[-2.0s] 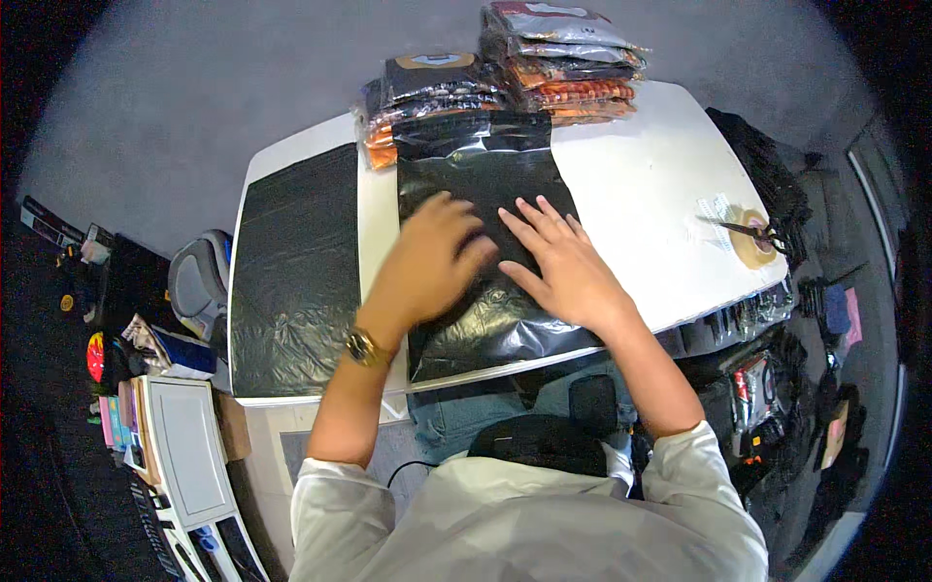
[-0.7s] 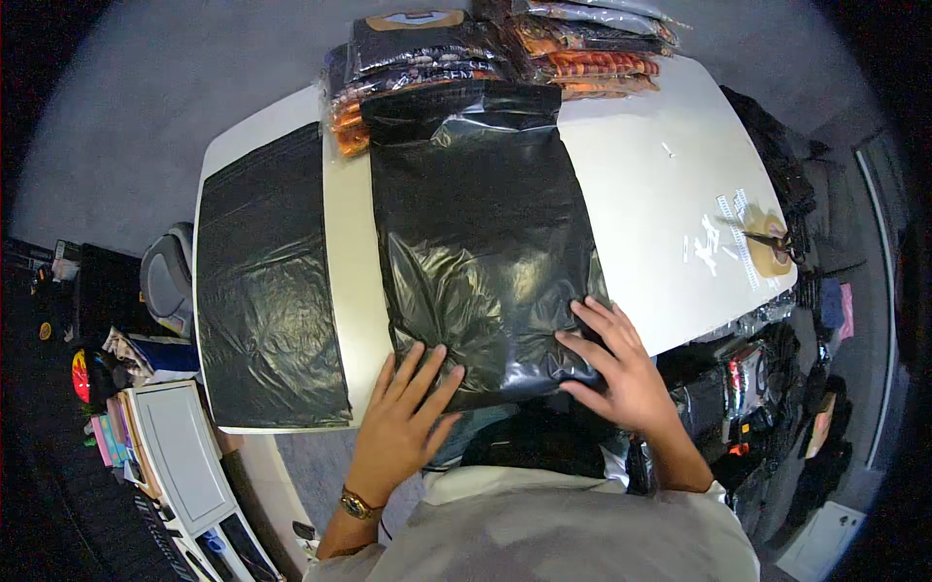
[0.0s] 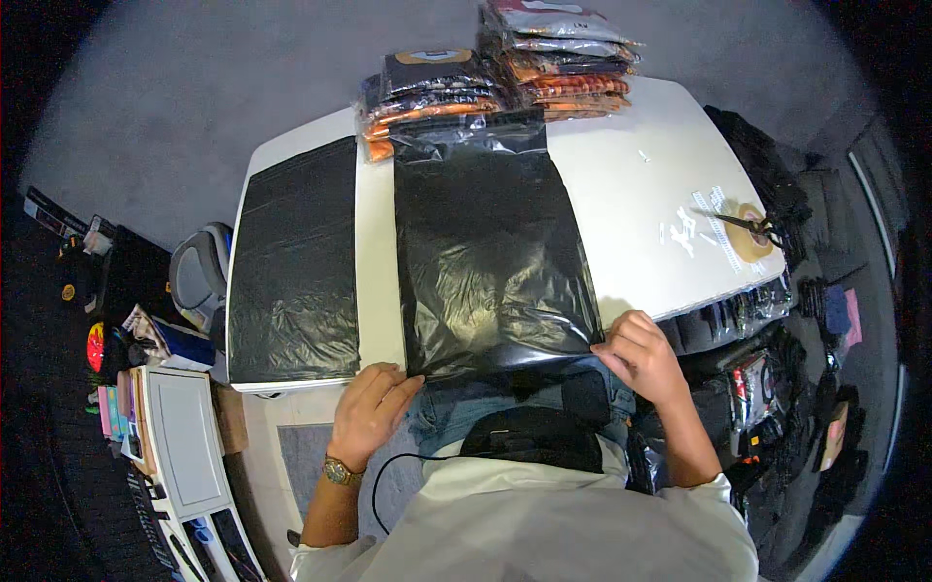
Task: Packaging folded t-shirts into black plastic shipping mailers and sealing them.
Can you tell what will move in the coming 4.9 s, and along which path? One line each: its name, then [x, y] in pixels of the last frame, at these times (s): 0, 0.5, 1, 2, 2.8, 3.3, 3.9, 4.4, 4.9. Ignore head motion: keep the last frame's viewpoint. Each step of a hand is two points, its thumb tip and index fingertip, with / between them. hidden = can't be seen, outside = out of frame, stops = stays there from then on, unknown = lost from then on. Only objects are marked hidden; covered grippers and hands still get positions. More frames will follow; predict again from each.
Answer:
left hand: [413, 390]/[416, 380] [473, 252]/[468, 215] [489, 196]/[466, 166] [515, 292]/[483, 228] [475, 283]/[447, 226] [453, 199]/[430, 177] [452, 356]/[442, 295] [485, 366]/[488, 321] [501, 282]/[493, 248]
right hand: [599, 355]/[611, 351] [490, 250]/[493, 209] [478, 204]/[481, 168] [486, 270]/[497, 220] [500, 265]/[516, 219] [500, 201]/[518, 169] [538, 334]/[539, 277] [507, 374]/[504, 310] [507, 269]/[512, 227]

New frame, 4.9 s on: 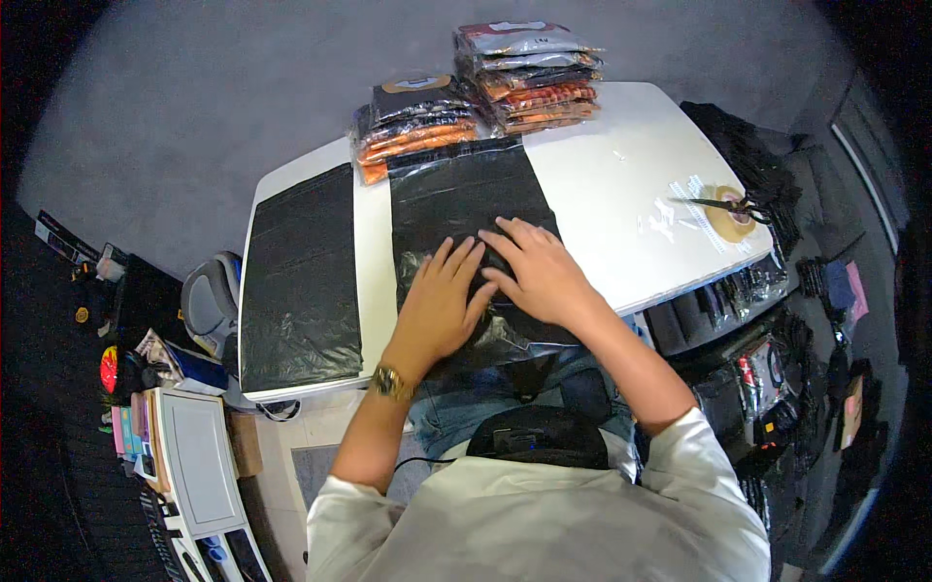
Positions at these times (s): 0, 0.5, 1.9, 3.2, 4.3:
black plastic mailer with t-shirt inside: [478, 247] [487, 262] [479, 263] [478, 261] [486, 280]
left hand: [486, 282]/[477, 253] [397, 183]/[385, 185] [387, 170]/[384, 171] [397, 198]/[389, 197] [394, 235]/[399, 226]
right hand: [490, 270]/[493, 232] [511, 163]/[529, 145] [487, 253]/[490, 204] [509, 169]/[520, 151] [545, 203]/[541, 193]

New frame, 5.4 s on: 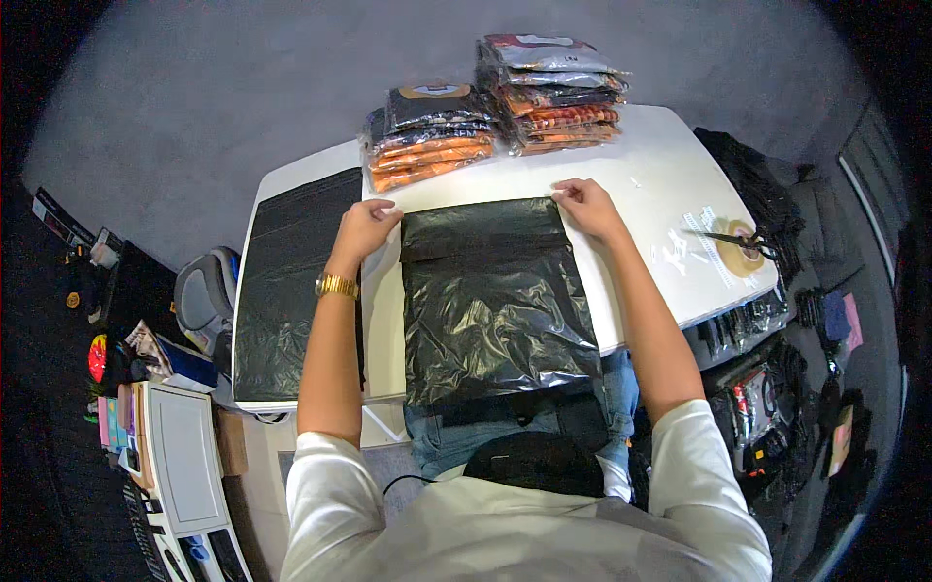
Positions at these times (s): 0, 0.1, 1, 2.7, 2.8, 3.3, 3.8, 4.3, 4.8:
left hand: [397, 215]/[391, 211] [406, 216]/[400, 211] [401, 205]/[397, 206] [401, 231]/[400, 218] [402, 226]/[399, 216] [505, 225]/[488, 196] [457, 225]/[433, 205] [462, 217]/[438, 197] [444, 207]/[425, 208]
right hand: [558, 194]/[558, 186] [547, 196]/[550, 189] [547, 187]/[552, 187] [551, 203]/[553, 190] [549, 202]/[556, 185] [505, 226]/[496, 190] [513, 222]/[523, 191] [500, 223]/[509, 187] [517, 215]/[524, 197]

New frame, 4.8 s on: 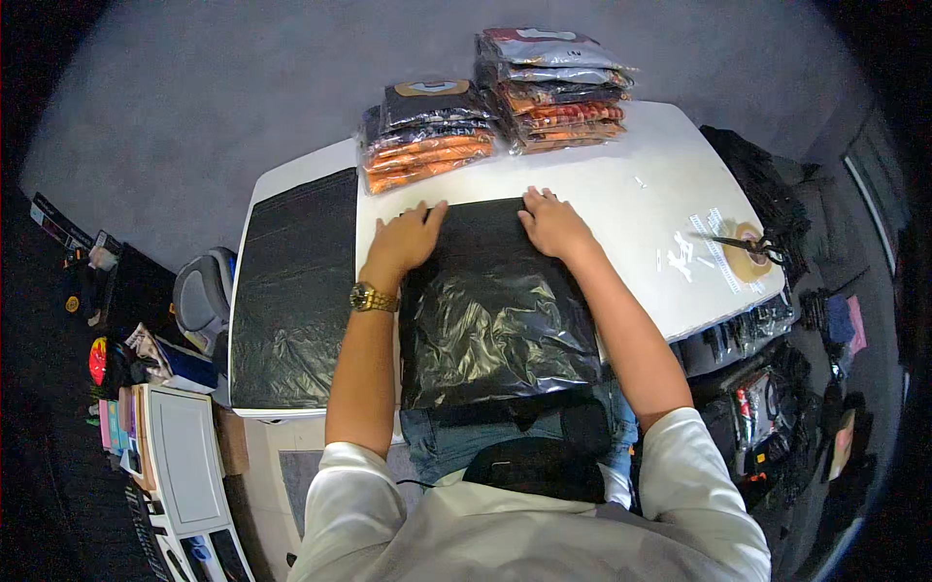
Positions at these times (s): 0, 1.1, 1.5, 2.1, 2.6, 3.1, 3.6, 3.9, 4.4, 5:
black plastic mailer with t-shirt inside: [495, 303] [495, 303] [494, 305] [495, 303] [496, 301] [493, 292] [489, 269] [497, 295] stops
left hand: [442, 207]/[423, 207] [433, 213]/[429, 203] [435, 207]/[430, 206] [432, 202]/[426, 203] [422, 199]/[414, 204] [409, 200]/[407, 201] [386, 188]/[386, 190] [394, 265]/[392, 258] [395, 276]/[393, 276] [387, 236]/[386, 254]
right hand: [518, 214]/[526, 196] [455, 219]/[459, 206] [444, 215]/[448, 209] [447, 205]/[448, 203] [524, 198]/[529, 195] [544, 186]/[551, 189] [559, 164]/[561, 162] [587, 246]/[590, 241] [579, 277]/[583, 271] [576, 279]/[581, 276]

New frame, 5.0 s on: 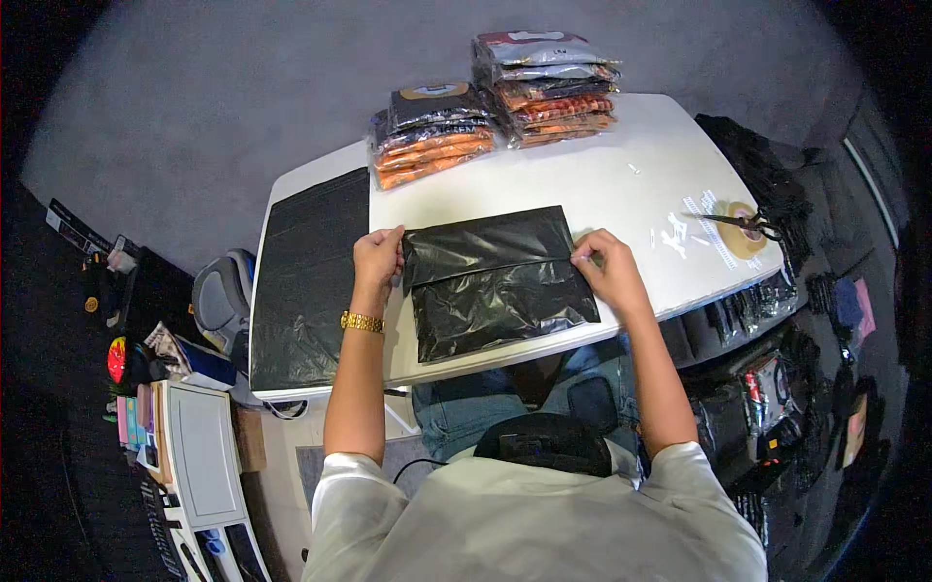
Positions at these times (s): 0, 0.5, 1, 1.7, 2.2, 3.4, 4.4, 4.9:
left hand: [400, 228]/[400, 244] [451, 269]/[443, 246] [506, 288]/[500, 252] [515, 283]/[498, 242] [438, 286]/[437, 264] [425, 296]/[431, 287] [446, 277]/[432, 237] [445, 317]/[437, 298]
right hand: [577, 260]/[581, 257] [581, 259]/[584, 255] [521, 269]/[510, 229] [517, 276]/[519, 237] [533, 270]/[535, 245] [486, 246]/[487, 207] [520, 259]/[529, 213] [539, 276]/[534, 232]

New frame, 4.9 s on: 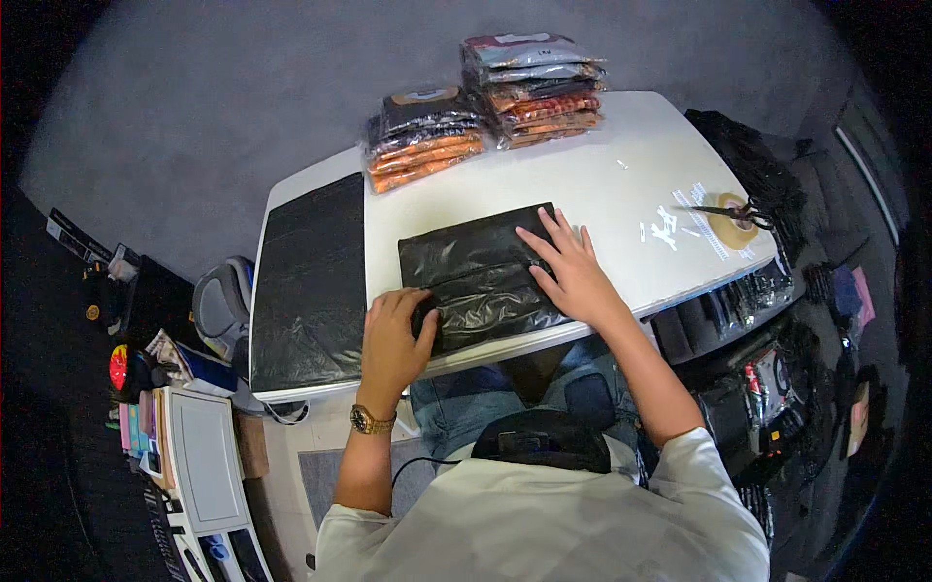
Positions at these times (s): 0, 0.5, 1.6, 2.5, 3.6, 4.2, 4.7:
black plastic mailer with t-shirt inside: [484, 278] [483, 279] [482, 281] [482, 278] [480, 257] [512, 251] [512, 251]
left hand: [437, 314]/[428, 295] [415, 319]/[408, 335] [407, 283]/[400, 297] [466, 309]/[445, 269] [493, 280]/[464, 236] [503, 285]/[497, 259] [640, 251]/[640, 234]
right hand: [529, 271]/[522, 227] [525, 297]/[521, 252] [547, 300]/[548, 255] [554, 297]/[556, 250] [490, 275]/[495, 230] [612, 276]/[611, 245] [660, 244]/[661, 228]

